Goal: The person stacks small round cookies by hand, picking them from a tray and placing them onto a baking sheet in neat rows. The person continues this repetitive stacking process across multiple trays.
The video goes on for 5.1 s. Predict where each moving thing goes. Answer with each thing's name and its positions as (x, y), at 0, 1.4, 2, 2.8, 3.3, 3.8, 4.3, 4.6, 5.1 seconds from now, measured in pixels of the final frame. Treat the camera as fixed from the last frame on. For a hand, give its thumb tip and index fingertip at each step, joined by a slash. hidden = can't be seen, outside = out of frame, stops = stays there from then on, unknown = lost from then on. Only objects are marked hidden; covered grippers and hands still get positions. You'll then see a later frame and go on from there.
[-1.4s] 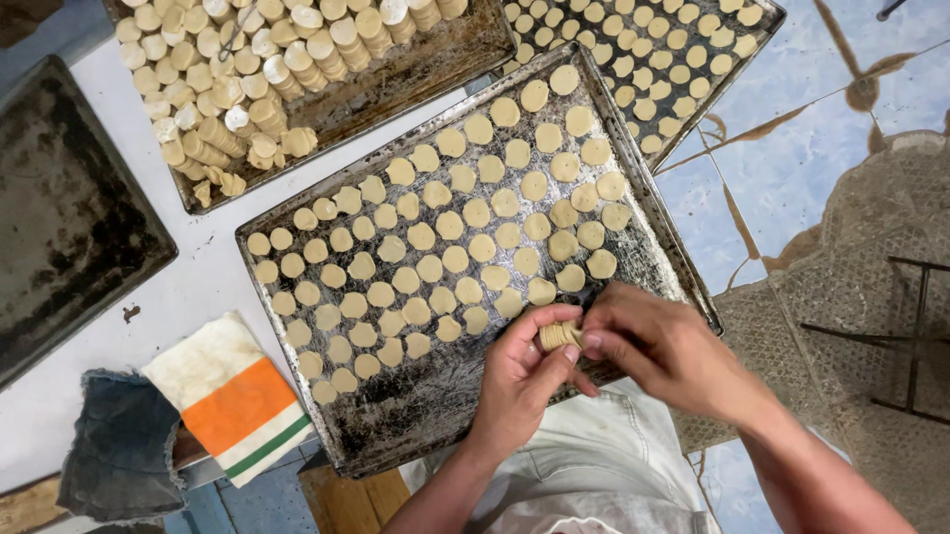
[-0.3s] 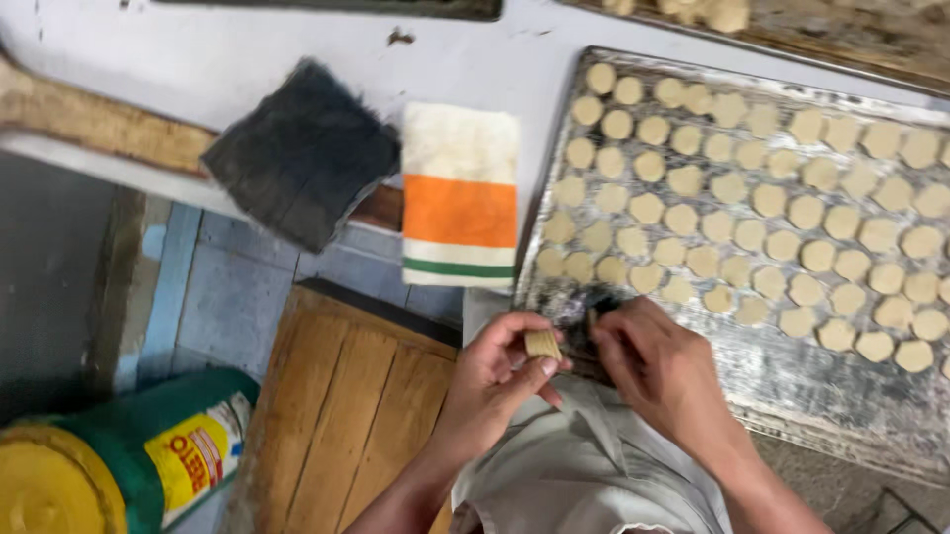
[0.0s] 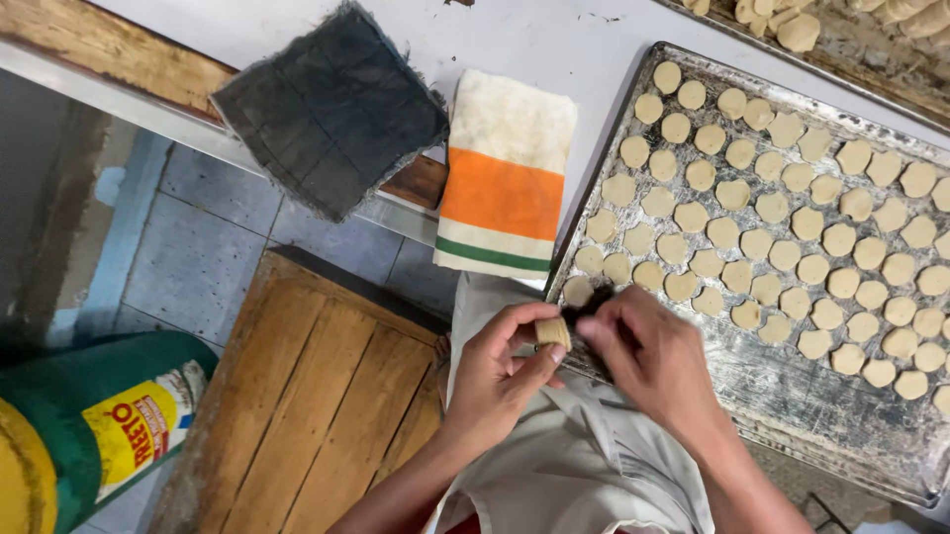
small stack of round cookies: (552, 334) (640, 349) (674, 363) (726, 383) (751, 391) (793, 403) hidden hidden hidden
left hand: (560, 352)/(560, 315) (641, 369)/(648, 332) (676, 380)/(687, 345) (717, 399)/(710, 391) (742, 404)/(740, 403) (776, 415)/(775, 418) (809, 420)/(810, 406) (800, 340)/(793, 322) (792, 333)/(796, 328)
right hand: (585, 326)/(598, 322) (674, 348)/(696, 348) (704, 363)/(720, 362) (768, 370)/(783, 375) (779, 403)/(785, 401) (829, 426)/(827, 417) (870, 426)/(867, 423) (925, 423)/(929, 423) (834, 347)/(841, 344)

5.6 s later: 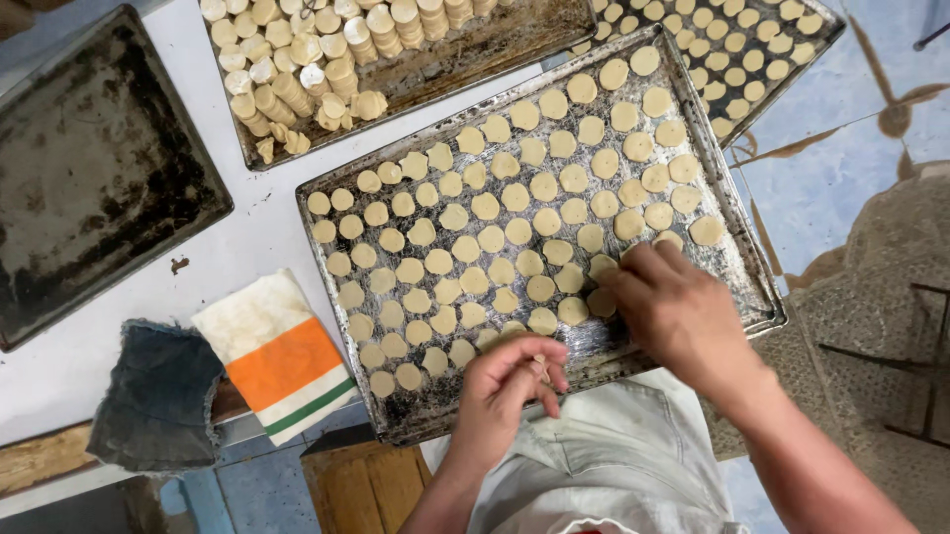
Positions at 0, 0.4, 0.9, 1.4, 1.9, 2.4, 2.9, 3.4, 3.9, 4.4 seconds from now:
clump of dough scraps: (352, 108) (352, 108) (352, 108) (352, 108) (352, 108) (352, 108) (352, 108) (338, 82) (399, 40) (399, 40)
left hand: (540, 361)/(566, 351) (586, 339)/(591, 331) (592, 332)/(588, 321) (575, 330)/(579, 327) (600, 356)/(613, 318) (482, 244)/(490, 226) (318, 85)/(298, 74) (355, 82)/(320, 82) (361, 33)/(341, 27) (276, 124)/(249, 91)
right hand: (617, 297)/(607, 274) (630, 284)/(624, 268) (603, 305)/(608, 305) (619, 285)/(637, 273) (686, 290)/(678, 281) (687, 307)/(699, 299) (683, 306)/(694, 292) (640, 312)/(657, 302) (663, 299)/(674, 293) (631, 302)/(643, 291)

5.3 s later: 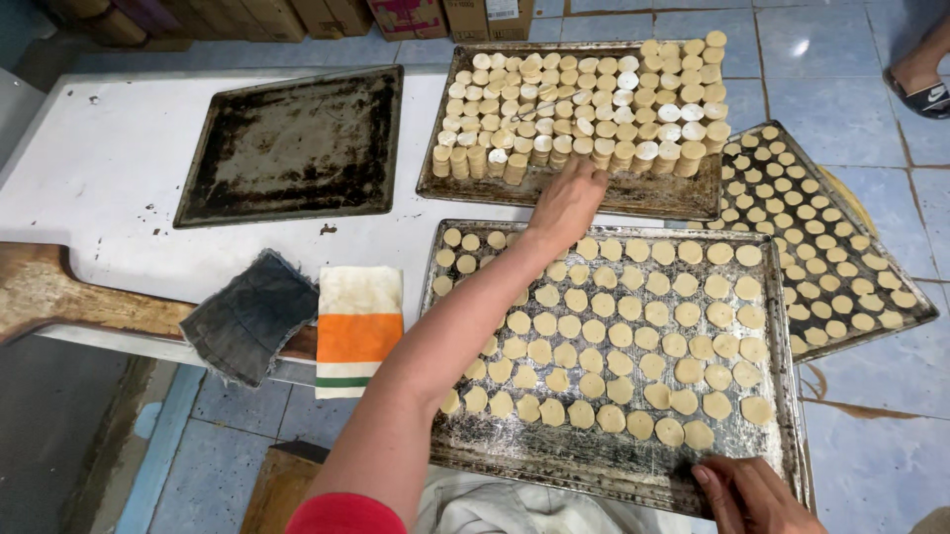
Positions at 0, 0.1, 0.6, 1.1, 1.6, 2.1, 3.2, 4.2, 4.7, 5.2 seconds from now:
small stack of round cookies: hidden hidden hidden (470, 324) (413, 439) (403, 454) (445, 468) (499, 477) (513, 483) (546, 489)
left hand: (581, 183)/(600, 167) (570, 192)/(608, 174) (512, 171)/(529, 171) (475, 334)/(484, 297) (423, 450)/(426, 421) (411, 463)/(417, 432) (449, 479)/(458, 448) (502, 492)/(512, 463) (516, 498)/(528, 465) (549, 508)/(563, 477)
right hand: (699, 467)/(709, 465) (702, 465)/(715, 464) (692, 466)/(704, 465) (584, 419)/(589, 410) (436, 438)/(439, 434) (440, 445)/(450, 437) (475, 449)/(482, 445) (520, 484)/(529, 476) (556, 467)/(567, 467) (563, 497)/(573, 491)

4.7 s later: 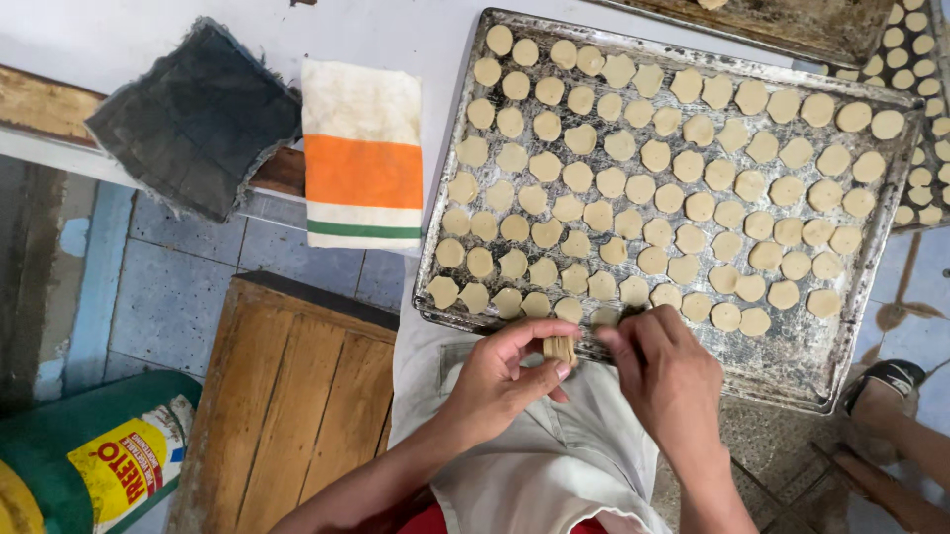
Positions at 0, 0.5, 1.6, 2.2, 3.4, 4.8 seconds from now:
small stack of round cookies: (558, 350) (597, 361) (659, 373) (686, 387) (697, 399) (698, 385)
left hand: (562, 366)/(576, 333) (597, 379)/(610, 346) (661, 390)/(674, 362) (675, 397)/(670, 389) (692, 415)/(682, 412) (687, 391)/(690, 389)
right hand: (605, 336)/(616, 337) (623, 373)/(631, 366) (704, 372)/(709, 370) (733, 393)/(736, 389) (758, 378)/(771, 365) (761, 384)/(761, 363)

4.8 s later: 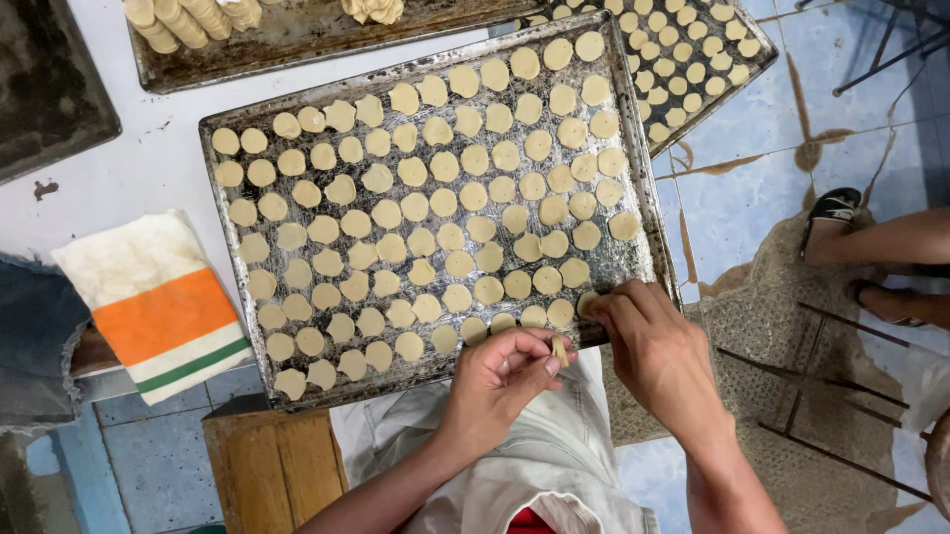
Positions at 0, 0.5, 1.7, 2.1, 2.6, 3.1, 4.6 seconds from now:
small stack of round cookies: (560, 352) (552, 336) (573, 337) (594, 353) (590, 370) hidden hidden
single round cookie: hidden hidden hidden hidden hidden (223, 306) (177, 309)
left hand: (551, 362)/(556, 358) (548, 354)/(547, 347) (562, 348)/(573, 343) (589, 368)/(587, 373) (583, 387)/(579, 390) (222, 317)/(217, 310) (129, 313)/(152, 313)
right hand: (610, 325)/(597, 308) (572, 348)/(573, 336) (633, 294)/(643, 297) (678, 298)/(678, 297) (642, 273)/(643, 254) (677, 278)/(678, 265) (681, 207)/(666, 216)

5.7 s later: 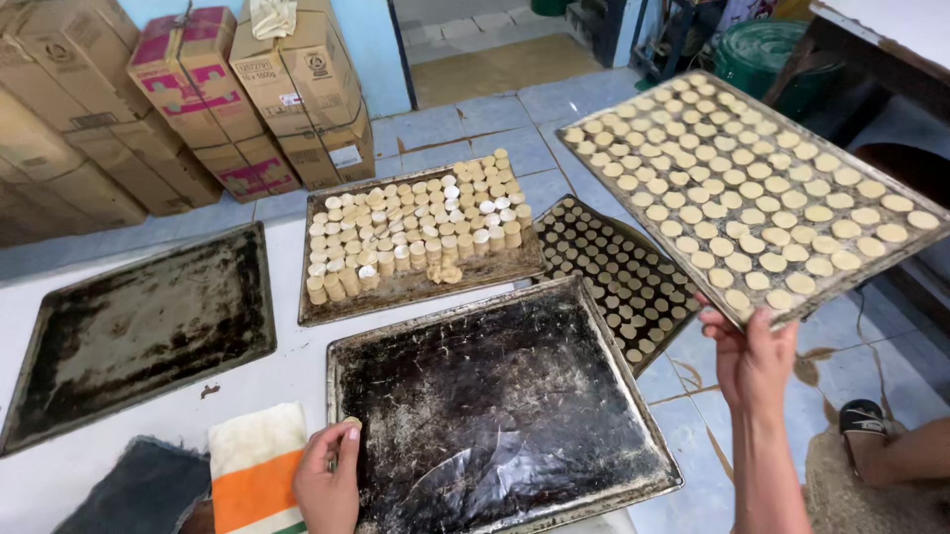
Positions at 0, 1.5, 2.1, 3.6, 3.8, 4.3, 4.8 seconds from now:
metal baking sheet with rows of cookies: (750, 193) (567, 291) stops
single round cookie: (350, 424) (438, 471) (339, 376) (306, 386) stops
small stack of round cookies: hidden (341, 301) (341, 301) (375, 418) (363, 430) (357, 471) (359, 433)
left hand: (352, 435)/(350, 427) (421, 480)/(415, 444) (286, 491)/(269, 465) (346, 433)/(348, 397) (338, 438)/(342, 415) (339, 479)/(340, 450) (341, 438)/(337, 412)
right hand: (768, 305)/(759, 281) (464, 468)/(450, 442) (336, 378)/(353, 372) (370, 364)/(365, 342) (375, 306)/(388, 298) (429, 280)/(433, 275) (361, 409)/(366, 402)

